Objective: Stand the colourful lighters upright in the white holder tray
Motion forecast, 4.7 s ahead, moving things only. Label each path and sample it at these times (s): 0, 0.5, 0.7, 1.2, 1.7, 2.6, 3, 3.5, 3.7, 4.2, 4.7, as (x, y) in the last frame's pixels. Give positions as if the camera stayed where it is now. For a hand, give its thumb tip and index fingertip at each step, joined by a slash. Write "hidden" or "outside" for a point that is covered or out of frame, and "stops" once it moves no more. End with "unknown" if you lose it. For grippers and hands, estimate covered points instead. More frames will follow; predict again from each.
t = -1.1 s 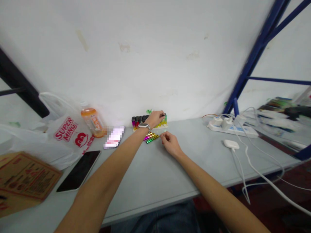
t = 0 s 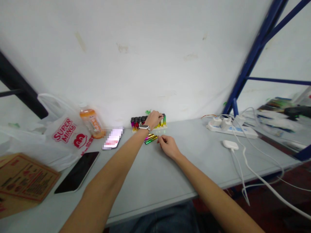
green and yellow lighter: (151, 140) (151, 140) (151, 141) (151, 142) (139, 140) (138, 143) (135, 144) (137, 144) (138, 143) (137, 141) (158, 130)
left hand: (163, 118)/(164, 119) (158, 121)/(161, 117) (154, 135)/(154, 134) (148, 145)/(151, 144) (137, 131)/(139, 133) (140, 135)/(142, 146) (133, 131)/(140, 147) (140, 134)/(142, 147) (141, 137)/(143, 146) (134, 131)/(143, 144) (147, 138)/(147, 138)
right hand: (158, 137)/(158, 144) (158, 140)/(157, 145) (158, 140)/(157, 146) (158, 142)/(157, 147) (152, 129)/(151, 135) (146, 135)/(147, 146) (145, 135)/(146, 147) (145, 136)/(146, 147) (145, 136)/(147, 147) (140, 140)/(142, 138) (161, 126)/(164, 125)

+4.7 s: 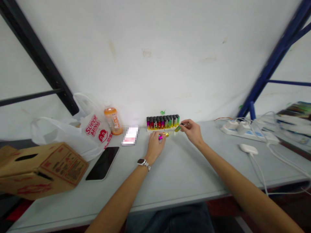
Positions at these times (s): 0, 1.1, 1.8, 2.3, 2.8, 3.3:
green and yellow lighter: (178, 128) (178, 121) stops
left hand: (164, 136)/(164, 137) (161, 140)/(163, 137) (159, 142)/(160, 141) (157, 129)/(158, 132) (155, 128)/(161, 143) (157, 131)/(159, 142)
right hand: (179, 125)/(181, 124) (178, 123)/(178, 117) (164, 141)/(162, 139) (159, 145)/(162, 147) (158, 147)/(162, 150) (159, 148)/(162, 151)

